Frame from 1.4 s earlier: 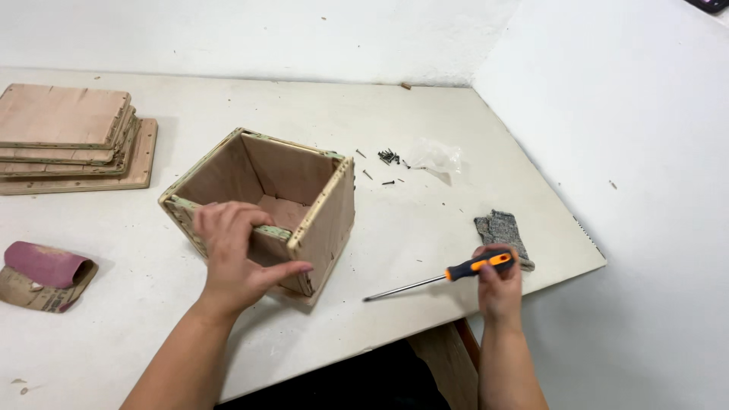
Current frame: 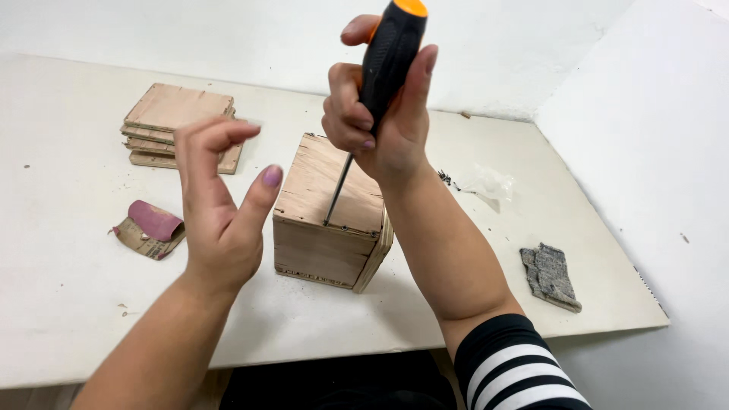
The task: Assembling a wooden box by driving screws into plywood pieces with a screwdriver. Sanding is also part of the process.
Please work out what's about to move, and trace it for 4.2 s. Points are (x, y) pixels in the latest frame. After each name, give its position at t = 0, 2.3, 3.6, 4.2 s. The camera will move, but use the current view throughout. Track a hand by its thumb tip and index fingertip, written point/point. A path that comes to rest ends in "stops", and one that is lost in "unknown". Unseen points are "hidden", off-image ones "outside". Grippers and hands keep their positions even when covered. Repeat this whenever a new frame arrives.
black and orange screwdriver: (370, 114) (334, 110) (316, 106) (331, 105)
left hand: (271, 168)/(252, 130) (363, 43)/outside (355, 41)/outside (347, 48)/(347, 15)
right hand: (434, 52)/(350, 45) (344, 100)/(316, 87) (321, 107)/(312, 88) (339, 93)/(300, 104)

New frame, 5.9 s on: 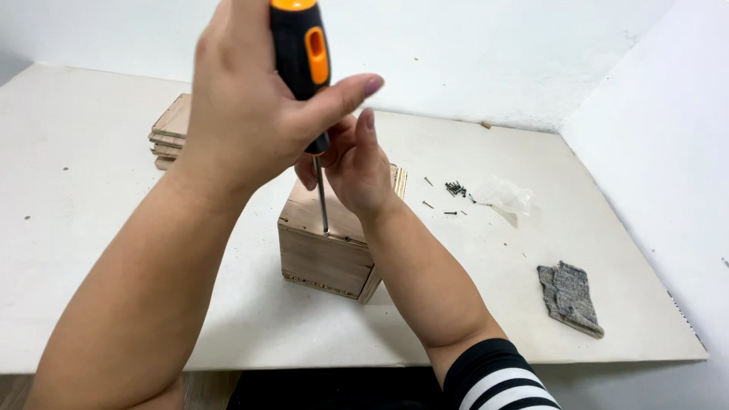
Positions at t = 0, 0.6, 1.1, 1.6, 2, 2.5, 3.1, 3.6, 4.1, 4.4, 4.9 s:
black and orange screwdriver: (312, 120) (254, 77) (326, 125) (318, 129) (321, 134) (313, 133) (342, 157) (368, 143) (352, 163) (342, 139) (343, 129)
small dark screw: (326, 232) (387, 212) (415, 203) (417, 215) hidden hidden hidden (417, 229) hidden hidden hidden
left hand: (376, 81)/(315, 22) (295, 28)/(265, 13) (358, 91)/(341, 78) (354, 103)/(333, 87) (356, 110)/(337, 93) (350, 112)/(331, 94) (366, 158)/(363, 122) (400, 162)/(375, 168) (372, 235)/(359, 190) (350, 256)/(350, 185) (331, 202)/(336, 147)
right hand: (367, 109)/(302, 129) (317, 220)/(342, 223) (419, 201)/(420, 202) (412, 218)/(417, 213) (412, 218)/(416, 214) (411, 219)/(415, 215) (412, 218)/(415, 214) (447, 161)/(439, 131) (299, 57)/outside (337, 26)/(318, 44) (374, 41)/(329, 50)

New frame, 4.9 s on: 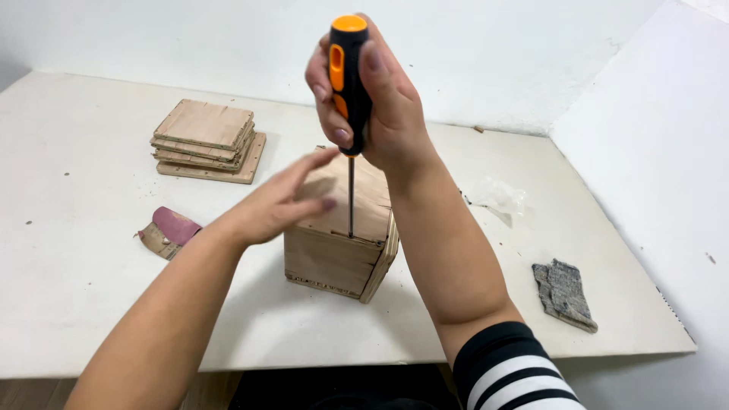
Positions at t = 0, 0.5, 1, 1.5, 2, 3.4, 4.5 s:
black and orange screwdriver: (351, 128) (356, 144) (376, 143) (385, 137) (375, 130) (359, 124) (351, 122)
left hand: (334, 201)/(338, 149) (386, 69)/(429, 35) (411, 79)/(444, 29) (421, 80)/(435, 46) (441, 62)/(392, 46) (411, 94)/(356, 33) (406, 95)/(376, 20)
right hand: (381, 46)/(337, 54) (383, 88)/(356, 91) (405, 104)/(357, 136) (403, 118)/(373, 118) (377, 124)/(380, 84) (362, 134)/(365, 100) (383, 130)/(349, 113)

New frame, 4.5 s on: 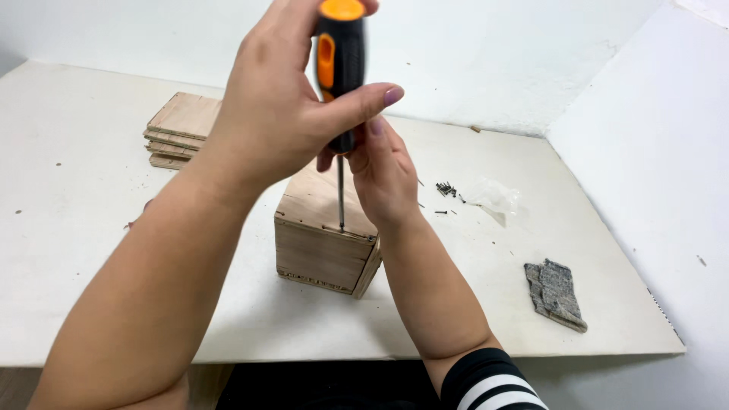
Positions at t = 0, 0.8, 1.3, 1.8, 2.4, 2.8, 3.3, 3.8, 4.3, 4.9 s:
black and orange screwdriver: (341, 116) (340, 114) (366, 117) (343, 92) (337, 81) (311, 81) (322, 85) (376, 111) (393, 137) (396, 136)
small dark screw: (342, 229) (342, 229) (342, 229) hidden hidden hidden hidden (424, 218) (416, 232) (424, 233)
left hand: (394, 89)/(364, 12) (407, 104)/(364, 30) (381, 111)/(375, 55) (371, 79)/(332, 17) (367, 68)/(318, 7) (342, 59)/outside (350, 69)/(294, 8) (392, 109)/(369, 57) (406, 132)/(391, 93) (413, 135)/(395, 92)
right hand: (373, 125)/(340, 108) (353, 138)/(348, 114) (363, 159)/(337, 164) (334, 229)/(347, 229) (322, 227)/(342, 223) (329, 221)/(333, 219) (344, 221)/(338, 225) (420, 214)/(414, 211) (406, 226)/(406, 222) (404, 226)/(404, 223)

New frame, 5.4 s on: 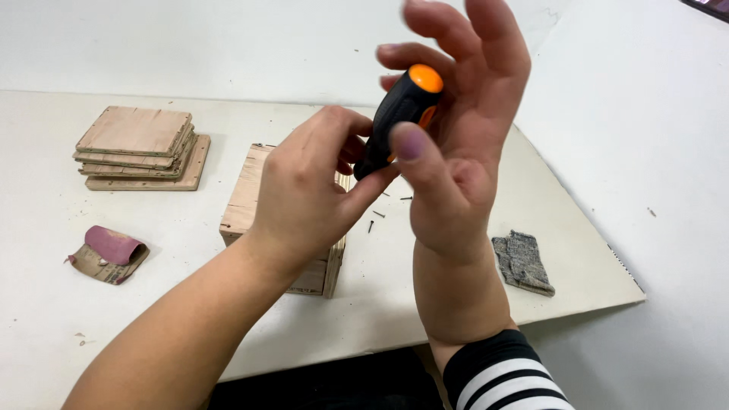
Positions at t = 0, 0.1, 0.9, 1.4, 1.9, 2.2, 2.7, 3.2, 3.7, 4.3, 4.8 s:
black and orange screwdriver: (382, 146) (376, 146) (351, 141) (344, 136) (354, 137) (342, 137) (347, 129) (298, 123) (241, 98) (194, 98) (196, 99)
left hand: (389, 158)/(367, 144) (379, 158)/(356, 149) (360, 164)/(368, 151) (357, 168)/(366, 148) (360, 166)/(368, 146) (370, 170)/(374, 128) (363, 162)/(370, 142) (349, 156)/(312, 139) (309, 132)/(264, 126) (275, 118)/(243, 119) (266, 107)/(263, 128)
right hand: (406, 130)/(461, 17) (357, 96)/(408, 7) (397, 54)/(343, 40) (376, 76)/(357, 24) (401, 84)/(354, 37) (378, 95)/(369, 45) (378, 98)/(367, 48) (354, 171)/(352, 173) (327, 234)/(336, 237) (330, 231)/(328, 236) (319, 234)/(327, 228)

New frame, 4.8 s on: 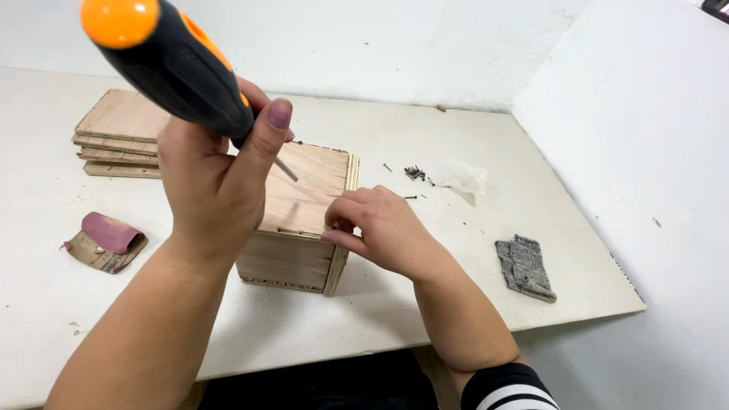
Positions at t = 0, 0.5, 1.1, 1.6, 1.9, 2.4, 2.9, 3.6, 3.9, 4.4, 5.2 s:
black and orange screwdriver: (205, 91) (269, 157) (268, 164) (287, 157) (292, 166) (371, 220) (452, 256) (424, 285) (426, 286) (429, 285) (433, 284)
plywood box: (296, 219) (296, 219) (296, 219) (296, 219) (296, 219) (296, 219) (296, 219) (287, 199) (285, 199) stops
small dark screw: (383, 229) (383, 229) (383, 229) (372, 202) hidden hidden hidden hidden hidden hidden hidden
left hand: (279, 104)/(274, 125) (312, 155)/(283, 150) (314, 161)/(282, 164) (326, 160)/(299, 158) (333, 166)/(301, 171) (364, 213)/(382, 204) (372, 244)/(364, 207) (327, 243)/(322, 212) stops
right hand: (324, 234)/(333, 228) (382, 195)/(384, 192) (378, 194)/(376, 177) (356, 214)/(352, 212) (345, 220)/(339, 212) (410, 184)/(395, 177) (470, 287)/(460, 264) (452, 300)/(431, 292) (455, 300)/(433, 293) (458, 298)/(436, 295) (462, 296)/(436, 295)

